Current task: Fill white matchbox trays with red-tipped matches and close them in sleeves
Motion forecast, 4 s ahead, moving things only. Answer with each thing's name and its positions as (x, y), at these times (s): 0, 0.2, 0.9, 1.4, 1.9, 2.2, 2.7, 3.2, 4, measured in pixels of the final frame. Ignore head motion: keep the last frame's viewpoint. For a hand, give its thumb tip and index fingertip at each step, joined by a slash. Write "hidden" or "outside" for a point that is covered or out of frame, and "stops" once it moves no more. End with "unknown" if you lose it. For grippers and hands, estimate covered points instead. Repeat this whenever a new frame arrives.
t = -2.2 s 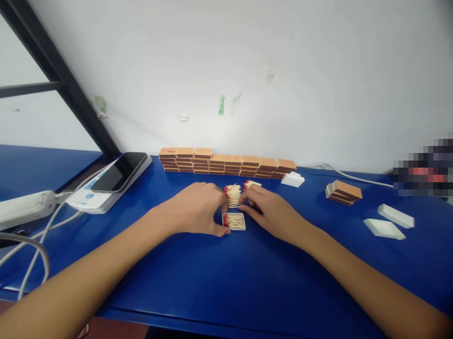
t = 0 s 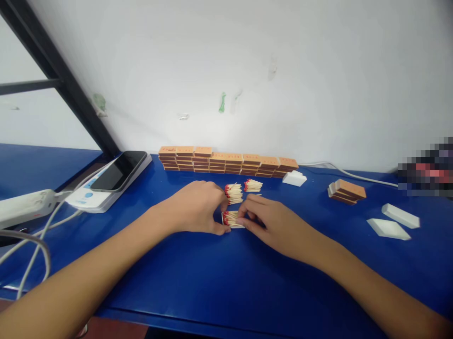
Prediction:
small bunch of red-tipped matches: hidden (236, 201) (236, 201) (236, 201) (235, 203) (236, 205) (236, 206) (235, 211) (235, 214)
right hand: (242, 218)/(245, 222) (244, 206)/(246, 209) (246, 204)/(248, 210) (248, 203)/(246, 204) (245, 203)/(245, 204) (245, 203)/(246, 206) (247, 204)/(248, 208) (245, 209)/(244, 212) (243, 210)/(243, 212)

